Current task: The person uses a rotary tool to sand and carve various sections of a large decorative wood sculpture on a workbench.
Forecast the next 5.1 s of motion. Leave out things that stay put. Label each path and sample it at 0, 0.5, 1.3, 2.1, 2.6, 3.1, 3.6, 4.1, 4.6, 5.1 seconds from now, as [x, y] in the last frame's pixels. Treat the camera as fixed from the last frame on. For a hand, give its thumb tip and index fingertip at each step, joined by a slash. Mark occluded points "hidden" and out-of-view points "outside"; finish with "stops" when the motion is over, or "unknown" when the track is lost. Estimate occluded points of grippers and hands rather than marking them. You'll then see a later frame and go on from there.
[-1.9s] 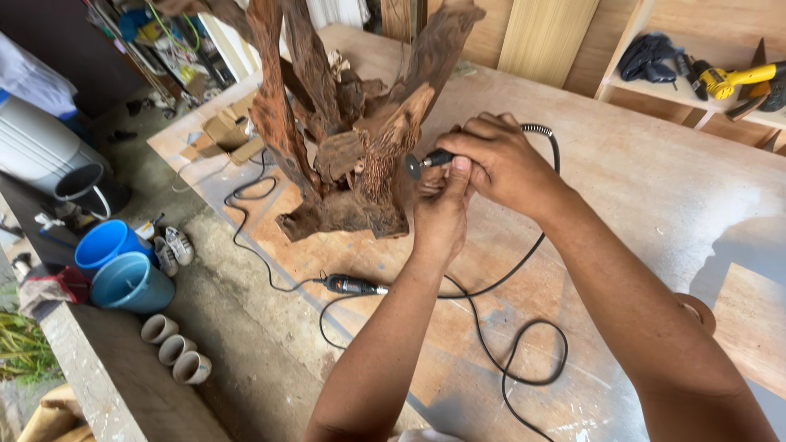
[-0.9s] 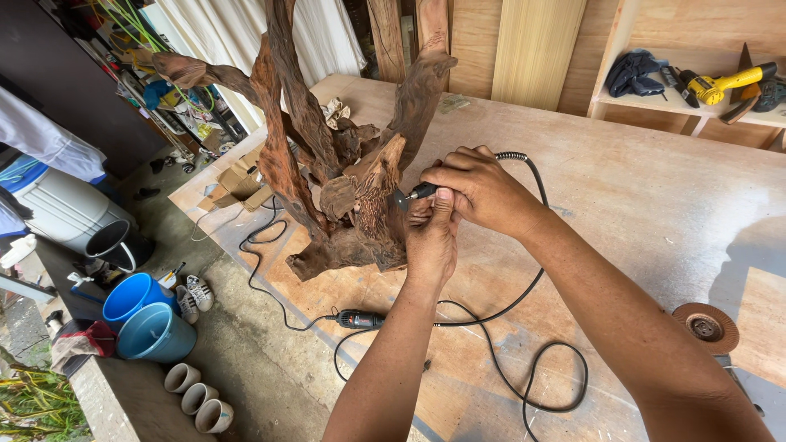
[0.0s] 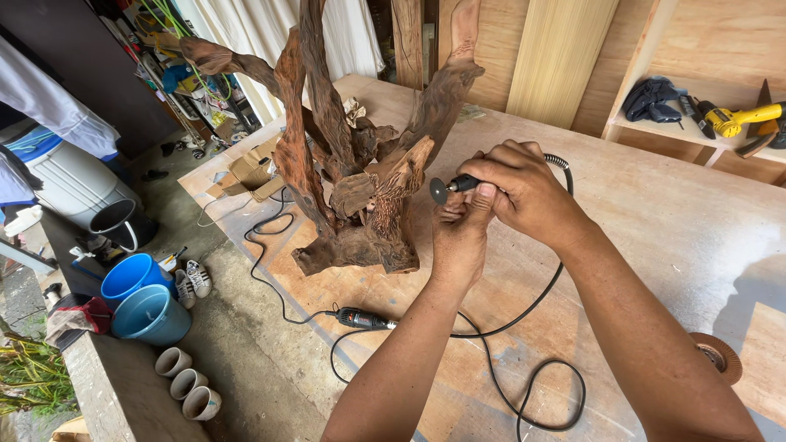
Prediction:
left hand: [488, 180]/[484, 160] [478, 174]/[473, 157] [479, 170]/[474, 150] [482, 174]/[474, 153] [480, 173]/[476, 157] [475, 177]/[476, 168] [475, 179]/[477, 175] [482, 181]/[481, 169] stops
right hand: [477, 180]/[453, 170] [468, 179]/[445, 169] [468, 175]/[444, 164] [467, 169]/[448, 160] [465, 168]/[447, 158] [463, 169]/[448, 157] [458, 177]/[443, 169] [462, 176]/[451, 166] [453, 177]/[445, 170] [462, 176]/[448, 166]

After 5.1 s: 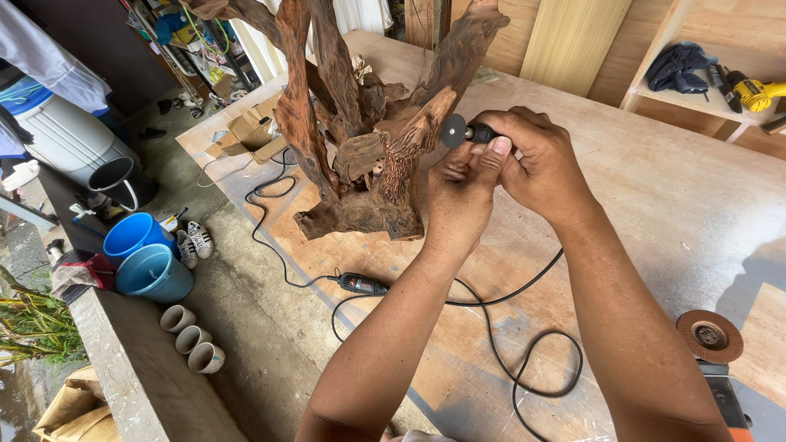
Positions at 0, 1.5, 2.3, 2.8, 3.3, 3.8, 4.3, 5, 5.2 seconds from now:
black rotary tool handpiece with disc: [483, 134] [485, 129] [477, 136] [516, 143] [506, 128] [504, 131] [492, 146] stops
left hand: [497, 139]/[499, 129] [506, 131]/[510, 121] [498, 139]/[502, 130] [520, 165]/[510, 135] [516, 143]/[525, 115] [513, 151]/[524, 124] [501, 161]/[511, 135] [501, 159]/[512, 139] [494, 161]/[505, 141]
right hand: [482, 135]/[468, 124] [488, 132]/[473, 116] [484, 137]/[462, 124] [505, 152]/[510, 142] [491, 140]/[490, 121] [486, 142]/[486, 122] [475, 152]/[470, 137] [467, 150]/[468, 134] [468, 151]/[467, 138]

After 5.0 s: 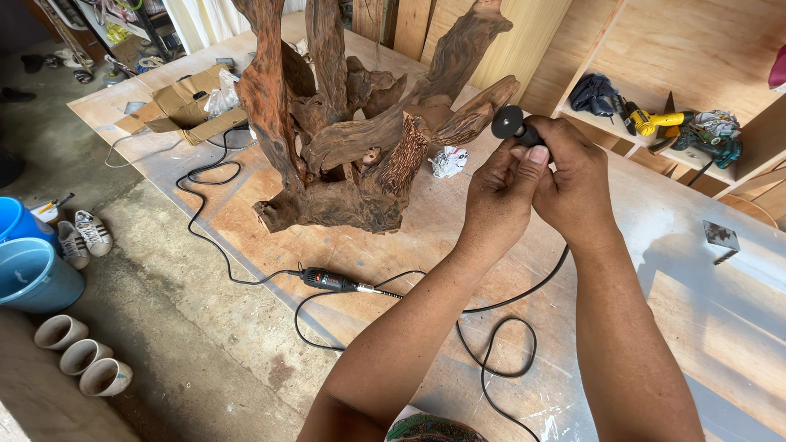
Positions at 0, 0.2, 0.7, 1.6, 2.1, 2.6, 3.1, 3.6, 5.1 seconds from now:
black rotary tool handpiece with disc: [529, 136] [526, 138] [542, 204] [527, 169] [522, 160] [518, 160] stops
left hand: [528, 153]/[534, 135] [521, 154]/[527, 136] [544, 228]/[531, 195] [540, 193]/[545, 177] [531, 182]/[540, 170] [525, 182]/[534, 167] [519, 187]/[528, 173] [516, 191]/[526, 180] [522, 188]/[535, 177]
right hand: [514, 140]/[517, 124] [512, 141]/[513, 129] [525, 211]/[523, 197] [520, 181]/[515, 165] [517, 171]/[516, 155] [509, 170]/[509, 155] [501, 175]/[501, 161] stops

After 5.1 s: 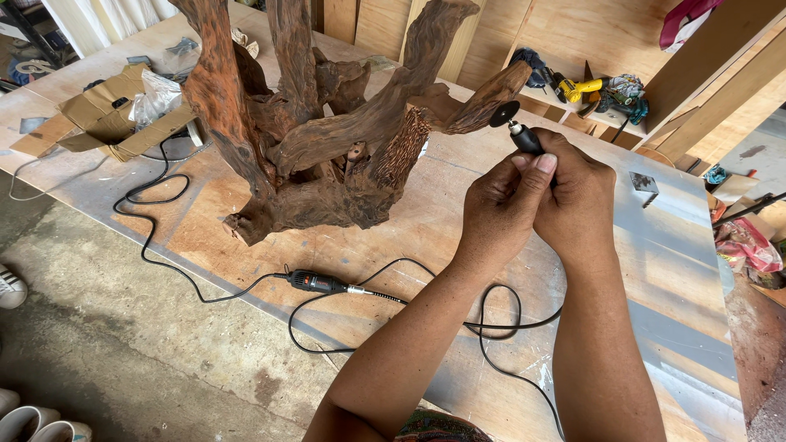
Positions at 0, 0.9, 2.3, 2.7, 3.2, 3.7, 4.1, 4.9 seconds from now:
black rotary tool handpiece with disc: [527, 141] [529, 159] [522, 140] [519, 142] [508, 153] [538, 122] [525, 122] [520, 127]
left hand: [535, 165]/[541, 153] [534, 184]/[532, 163] [525, 163]/[527, 143] [523, 165]/[524, 144] [511, 173]/[512, 152] [541, 138]/[543, 120] [533, 136]/[530, 114] [523, 140]/[520, 118]
right hand: [524, 154]/[522, 143] [522, 169]/[521, 159] [521, 145]/[519, 134] [514, 149]/[515, 137] [506, 161]/[504, 146] [542, 126]/[536, 105] [531, 131]/[525, 111] [524, 136]/[519, 119]

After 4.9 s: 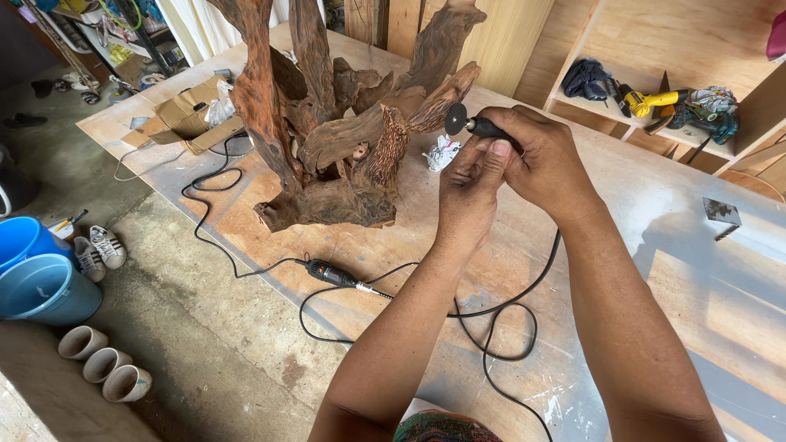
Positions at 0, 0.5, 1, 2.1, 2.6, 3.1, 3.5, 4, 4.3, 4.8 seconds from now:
black rotary tool handpiece with disc: [486, 129] [484, 133] [503, 156] [517, 235] [522, 210] [491, 145] [484, 133] [478, 140] [471, 145] [467, 128]
left hand: [498, 143]/[499, 121] [493, 151]/[492, 129] [485, 203]/[470, 162] [435, 118]/[431, 68] [443, 94]/[439, 83] [453, 193]/[479, 175] [491, 164]/[511, 164] [485, 174]/[501, 177] [479, 177]/[496, 178] [472, 162]/[482, 176]
right hand: [479, 136]/[474, 119] [480, 137]/[470, 125] [493, 167]/[489, 148] [501, 242]/[510, 228] [512, 215]/[508, 202] [489, 161]/[484, 155] [469, 143]/[469, 139] [464, 151]/[464, 147] [457, 157]/[456, 151] [460, 149]/[464, 159]

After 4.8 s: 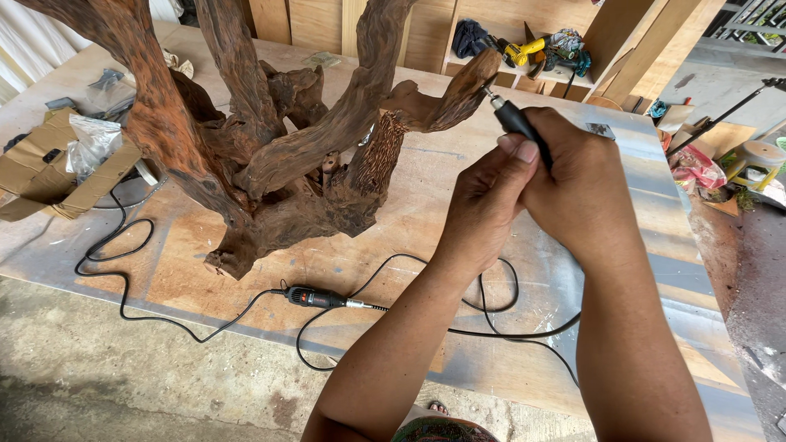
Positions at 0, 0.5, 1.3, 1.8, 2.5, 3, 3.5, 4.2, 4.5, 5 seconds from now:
black rotary tool handpiece with disc: [513, 119] [504, 120] [510, 120] [504, 124] [489, 142] [497, 132] [493, 137] [523, 110] [513, 113] [521, 114]
left hand: [528, 152]/[539, 163] [521, 153]/[535, 158] [529, 150]/[544, 159] [520, 157]/[538, 157] [505, 170]/[520, 178] [512, 161]/[530, 162] [506, 168]/[524, 171] [542, 140]/[557, 145] [532, 142]/[544, 149] [540, 145]/[552, 157]
right hand: [512, 141]/[517, 151] [506, 145]/[514, 155] [512, 144]/[523, 156] [505, 150]/[513, 155] [502, 170]/[506, 176] [501, 155]/[501, 155] [497, 161]/[499, 165] [535, 140]/[521, 137] [522, 138]/[520, 147] [535, 144]/[522, 138]

